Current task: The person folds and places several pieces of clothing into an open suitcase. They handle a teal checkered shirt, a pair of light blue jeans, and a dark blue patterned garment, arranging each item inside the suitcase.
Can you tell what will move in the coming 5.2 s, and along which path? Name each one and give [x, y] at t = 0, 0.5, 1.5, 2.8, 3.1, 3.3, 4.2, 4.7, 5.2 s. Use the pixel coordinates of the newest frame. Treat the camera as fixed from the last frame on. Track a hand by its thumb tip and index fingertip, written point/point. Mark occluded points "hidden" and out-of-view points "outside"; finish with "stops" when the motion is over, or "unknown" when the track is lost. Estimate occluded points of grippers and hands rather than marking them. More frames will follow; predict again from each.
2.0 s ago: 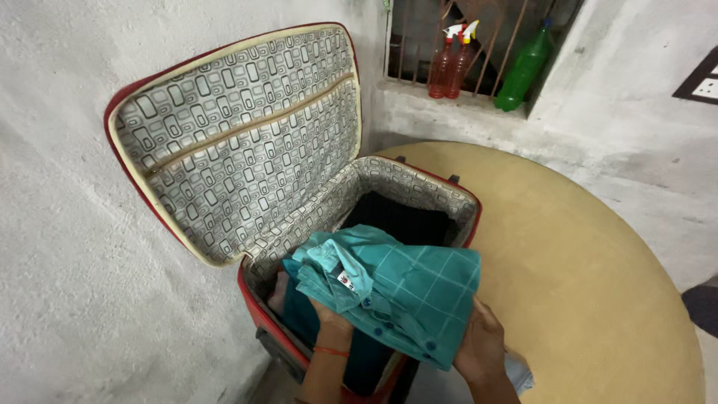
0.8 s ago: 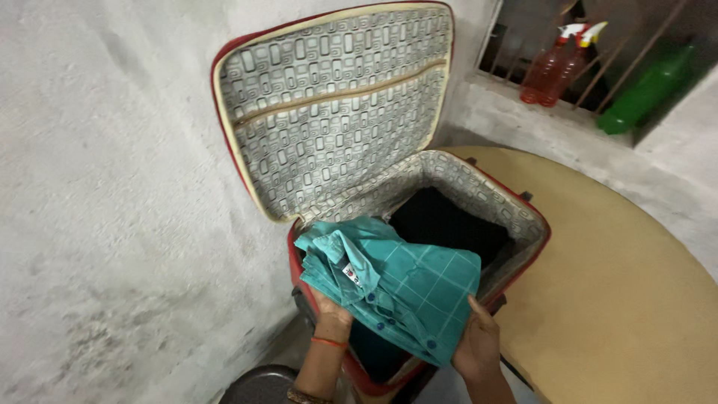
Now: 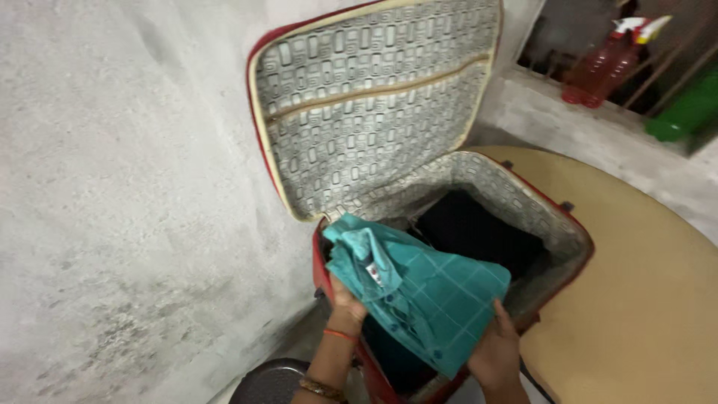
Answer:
teal checkered shirt: [417, 292] [400, 270] [406, 283] [403, 297] [399, 294] [401, 296] [402, 291] stops
left hand: [335, 246]/[354, 231] [331, 227]/[357, 224] [363, 229]/[367, 233] [369, 241]/[361, 220] [402, 285]/[410, 279] [390, 267]/[393, 260] [373, 251]/[373, 244] [365, 247]/[364, 242] [385, 304]/[394, 261]
right hand: [497, 299]/[473, 291] [464, 280]/[456, 290] [453, 298]/[449, 304] [449, 314]/[469, 317] [411, 317]/[442, 297] [420, 333]/[442, 322] [392, 266]/[394, 259] [367, 290]/[365, 276] [394, 329]/[420, 275]

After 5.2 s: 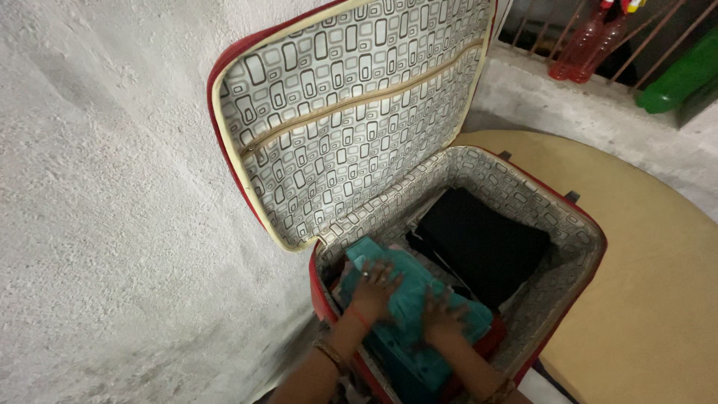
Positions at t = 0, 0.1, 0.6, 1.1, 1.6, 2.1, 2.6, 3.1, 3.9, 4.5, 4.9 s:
teal checkered shirt: [413, 305] [412, 305] [412, 306] [411, 310] [411, 313] [420, 330] stops
folded light blue jeans: [541, 389] [541, 389] [541, 389] [541, 389] [541, 389] [541, 389] [541, 389] [541, 389] [541, 389] [541, 389] outside
left hand: [396, 323]/[401, 274] [388, 328]/[395, 271] [394, 327]/[390, 265] [394, 328]/[388, 266] [402, 309]/[390, 263] [406, 282]/[401, 252] [411, 296]/[417, 262] [453, 331]/[453, 299] outside/[551, 380] outside/[500, 386] outside/[467, 376]
right hand: [410, 352]/[431, 288] [412, 358]/[433, 290] [423, 345]/[436, 297] [442, 349]/[442, 314] [436, 323]/[447, 296] [421, 288]/[438, 259] [430, 284]/[435, 257] [460, 325]/[459, 291] outside/[550, 372] [532, 400]/[526, 377] [526, 381]/[531, 353]

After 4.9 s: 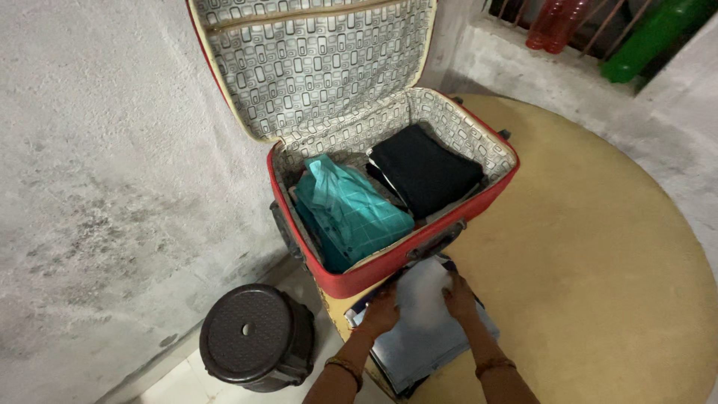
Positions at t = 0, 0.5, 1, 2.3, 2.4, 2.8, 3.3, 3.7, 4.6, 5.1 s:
folded light blue jeans: [426, 323] [427, 324] [430, 334] [425, 267] [411, 264] [392, 253] [391, 255] [394, 239] [408, 191] [422, 177]
left hand: [399, 307]/[394, 278] [391, 310]/[391, 282] [389, 327]/[386, 289] [348, 237]/[339, 229] [335, 230]/[328, 223] [306, 231]/[330, 230] [301, 244]/[327, 233] [301, 215]/[331, 207] [356, 145]/[368, 150] [383, 146]/[384, 142]
right hand: [440, 283]/[449, 262] [444, 292]/[447, 271] [461, 304]/[463, 292] [472, 234]/[472, 240] [457, 228]/[453, 232] [441, 230]/[430, 234] [442, 236]/[429, 238] [445, 229]/[439, 233] [441, 199]/[441, 196] [440, 189]/[451, 176]

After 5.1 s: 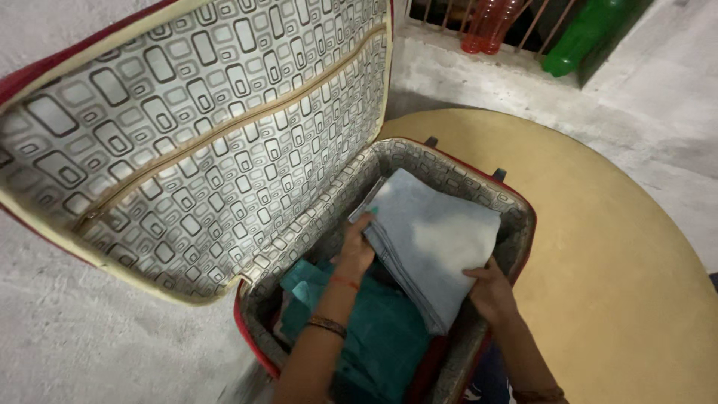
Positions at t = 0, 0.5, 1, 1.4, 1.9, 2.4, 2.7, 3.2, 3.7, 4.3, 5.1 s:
folded light blue jeans: [429, 245] [427, 243] [431, 238] [432, 235] [443, 234] [443, 231] [441, 228] [433, 233] [430, 230] [421, 236] [437, 230]
left hand: [369, 216]/[367, 209] [374, 229]/[358, 212] [388, 230]/[373, 213] [383, 229]/[374, 217] [413, 245]/[413, 217] [410, 246]/[409, 224] [380, 227]/[384, 218] [389, 232]/[376, 206] [377, 224]/[386, 204] [381, 222]/[354, 206] [392, 214]/[375, 199]
right hand: [467, 270]/[469, 243] [472, 269]/[483, 233] [471, 272]/[476, 232] [464, 273]/[473, 242] [444, 281]/[459, 252] [421, 245]/[429, 236] [429, 239]/[434, 229] [411, 254]/[410, 225] [437, 234]/[451, 218] [475, 209]/[482, 201] [479, 225]/[488, 216]

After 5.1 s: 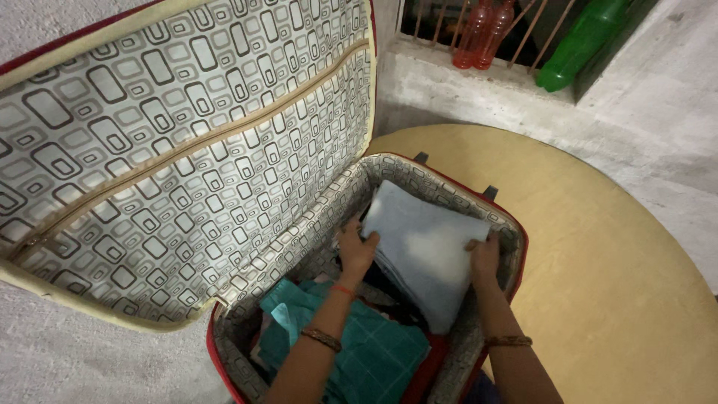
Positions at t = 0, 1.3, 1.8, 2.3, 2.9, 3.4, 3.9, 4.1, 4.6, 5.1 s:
folded light blue jeans: [424, 249] [414, 259] [412, 256] [410, 258] [412, 248] stops
left hand: [376, 234]/[358, 219] [404, 239]/[394, 209] [403, 232]/[395, 205] [404, 235]/[395, 205] [387, 277]/[388, 221] [374, 258]/[387, 231] [314, 334]/[327, 305] [303, 337]/[318, 312] [305, 328]/[316, 302] [303, 332]/[314, 303]
right hand: [467, 245]/[477, 235] [421, 274]/[456, 231] [425, 265]/[456, 230] [425, 265]/[455, 231] [439, 316]/[440, 260] [431, 312]/[438, 256] [418, 339]/[426, 329] [409, 368]/[413, 364] [395, 380]/[398, 373] [389, 350]/[386, 350]

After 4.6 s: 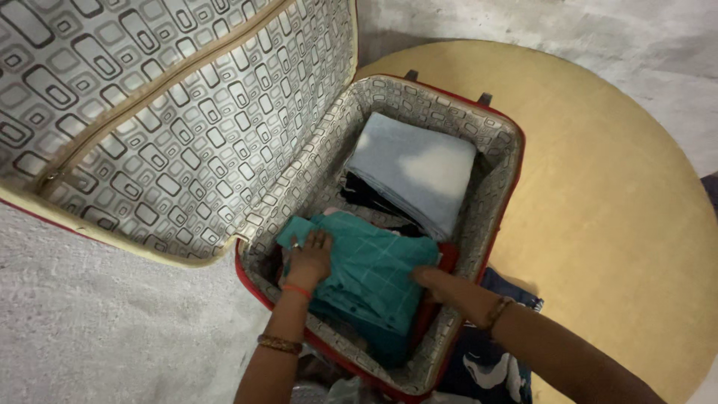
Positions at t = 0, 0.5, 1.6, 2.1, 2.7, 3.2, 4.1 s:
left hand: [321, 257]/[327, 234] [320, 260]/[325, 235] [300, 236]/[285, 232] [329, 243]/[295, 225] [320, 236]/[314, 215] [359, 284]/[353, 236] [338, 295]/[340, 231]
right hand: [409, 294]/[411, 289] [402, 262]/[398, 265] [423, 258]/[420, 252] [421, 257]/[418, 251] [393, 263]/[420, 230] [403, 297]/[415, 239] [401, 331]/[403, 326]

